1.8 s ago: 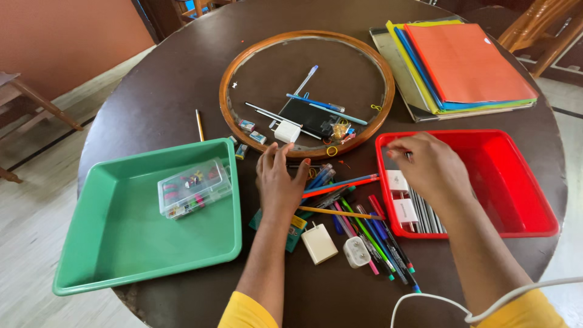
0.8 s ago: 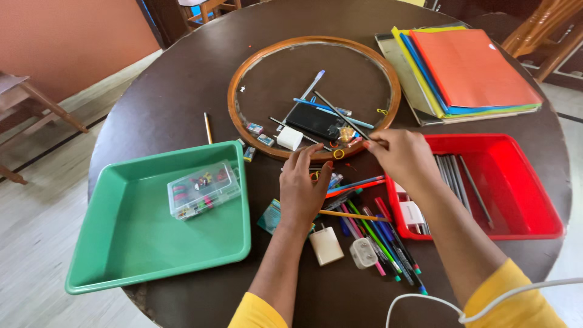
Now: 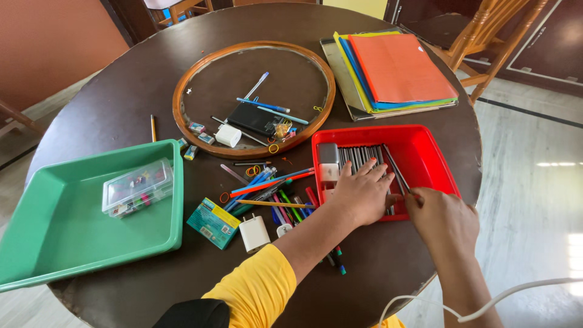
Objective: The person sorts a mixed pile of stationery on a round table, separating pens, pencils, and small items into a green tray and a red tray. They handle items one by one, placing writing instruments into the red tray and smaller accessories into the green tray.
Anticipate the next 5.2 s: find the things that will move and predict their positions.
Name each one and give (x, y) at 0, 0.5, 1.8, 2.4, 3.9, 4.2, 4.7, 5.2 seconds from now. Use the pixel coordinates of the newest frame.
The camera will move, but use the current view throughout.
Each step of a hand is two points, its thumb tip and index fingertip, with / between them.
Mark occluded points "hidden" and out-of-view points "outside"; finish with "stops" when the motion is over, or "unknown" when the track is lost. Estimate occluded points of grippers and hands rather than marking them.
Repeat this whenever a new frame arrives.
gray striped pencil: (240, 131) (240, 131) (240, 131) (240, 131) (243, 131) (281, 136) (374, 148) (414, 170)
black and silver pen: (393, 175) (393, 175) hidden (400, 173) hidden hidden hidden (404, 182)
left hand: (398, 201)/(390, 174) (398, 203)/(387, 173) (399, 208)/(390, 171) (396, 206)/(392, 173) (253, 140)/(261, 140) (262, 133)/(264, 133) (369, 194)/(379, 196) (378, 213)/(385, 199)
right hand: (411, 198)/(414, 200) (405, 200)/(412, 198) (404, 182)/(399, 174) (410, 187)/(406, 167) (338, 166)/(338, 157) (341, 173)/(342, 163) (386, 159)/(375, 158) (411, 171)/(423, 161)

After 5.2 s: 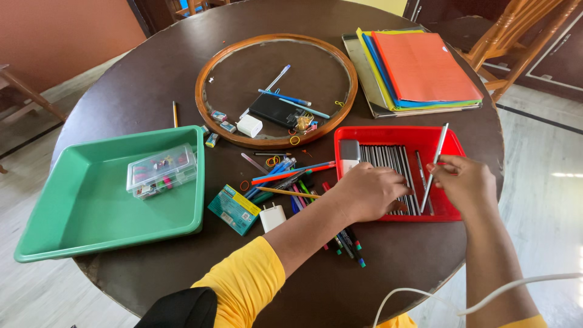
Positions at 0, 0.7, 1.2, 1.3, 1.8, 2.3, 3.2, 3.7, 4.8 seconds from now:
gray striped pencil: (434, 169) (418, 177) (416, 180) hidden hidden hidden hidden hidden hidden
left hand: (397, 208)/(405, 194) (421, 235)/(408, 193) (422, 235)/(407, 195) (422, 235)/(407, 195) (421, 235)/(407, 196) (421, 235)/(409, 196) (422, 236)/(409, 196) (390, 192)/(381, 145) (268, 155)/(277, 144)
right hand: (431, 169)/(444, 160) (418, 176)/(419, 169) (418, 174)/(422, 170) (426, 162)/(422, 154) (422, 152)/(405, 139) (429, 152)/(421, 141) (431, 180)/(432, 176) (391, 151)/(399, 144) (328, 165)/(328, 161)

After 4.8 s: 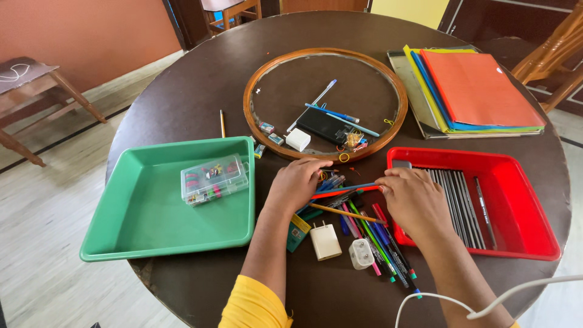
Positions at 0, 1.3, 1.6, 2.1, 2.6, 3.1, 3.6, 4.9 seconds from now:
pink pencil: (360, 236) (360, 236) (360, 236) (360, 236) (360, 236) (360, 233) (390, 181) (435, 202)
left hand: (318, 173)/(328, 163) (335, 185)/(330, 174) (336, 217)/(338, 184) (327, 193)/(330, 171) (323, 192)/(331, 158) (320, 180)/(327, 159) (340, 202)/(346, 194) (392, 209)/(387, 201)
right hand: (382, 188)/(380, 183) (373, 218)/(374, 208) (363, 223)/(366, 219) (364, 212)/(363, 203) (347, 216)/(352, 208) (348, 222)/(355, 214) (392, 171)/(401, 165) (491, 204)/(486, 200)

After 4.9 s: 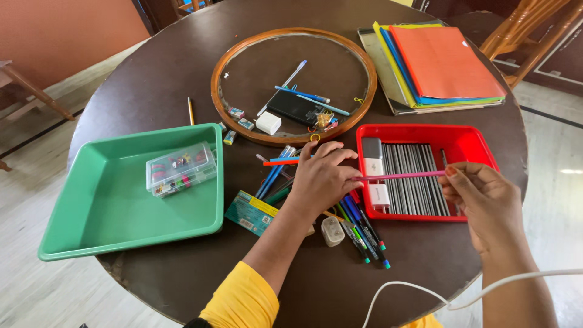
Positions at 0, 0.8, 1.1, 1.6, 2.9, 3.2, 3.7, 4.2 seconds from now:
black and silver pen: (445, 164) (445, 164) (445, 164) (445, 164) (452, 170) (470, 165) (459, 171) (464, 165)
pink pencil: (403, 176) (478, 164) (470, 164) (472, 169) (475, 176) stops
left hand: (361, 185)/(356, 178) (409, 213)/(407, 194) (436, 204)/(433, 182) (439, 195)/(448, 186) (452, 203)/(451, 185) (450, 203)/(449, 184) (448, 207)/(445, 182) (456, 207)/(450, 181)
right hand: (453, 173)/(449, 170) (479, 186)/(485, 183) (465, 194)/(471, 192) (456, 197)/(462, 200) (464, 188)/(461, 175) (471, 186)/(469, 175) (459, 186)/(457, 176) (461, 185)/(467, 174)

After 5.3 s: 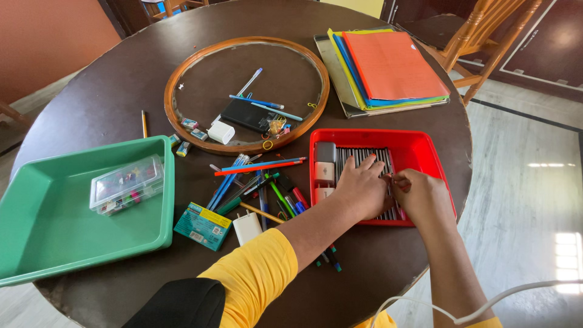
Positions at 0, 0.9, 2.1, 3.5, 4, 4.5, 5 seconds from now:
red and blue pencils: (260, 167) (260, 167) (260, 167) (265, 166) (255, 172) (257, 175) (263, 146)
left hand: (391, 201)/(381, 182) (393, 205)/(386, 193) (393, 203)/(383, 188) (234, 157)/(238, 144) (209, 152)/(219, 137) (199, 148)/(205, 132) (209, 139)/(214, 123)
right hand: (393, 183)/(398, 177) (411, 178)/(410, 169) (400, 183)/(399, 174) (268, 190)/(275, 189) (259, 181)/(268, 181) (252, 178)/(243, 173) (252, 154)/(260, 146)

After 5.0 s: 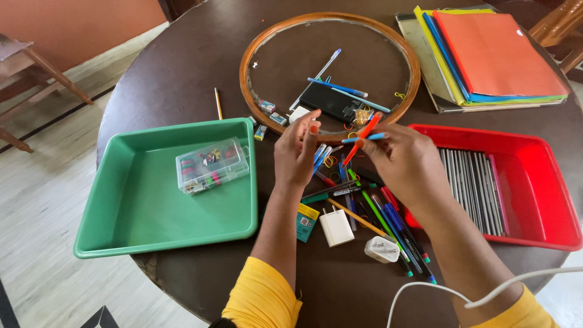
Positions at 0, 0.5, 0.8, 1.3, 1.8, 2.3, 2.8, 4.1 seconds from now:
red and blue pencils: (366, 138) (421, 131) (423, 135) (399, 146) (389, 149) (385, 153) (388, 148) (532, 173)
left hand: (314, 127)/(317, 110) (364, 153)/(369, 138) (358, 148)/(362, 139) (347, 149)/(350, 139) (336, 139)/(337, 123) (351, 134)/(339, 116) (427, 176)/(423, 166) (450, 202)/(452, 185)
right hand: (363, 147)/(369, 138) (426, 128)/(422, 133) (437, 131)/(432, 135) (448, 148)/(460, 137) (446, 167)/(450, 157) (437, 183)/(436, 175) (440, 191)/(441, 184) (545, 218)/(554, 209)

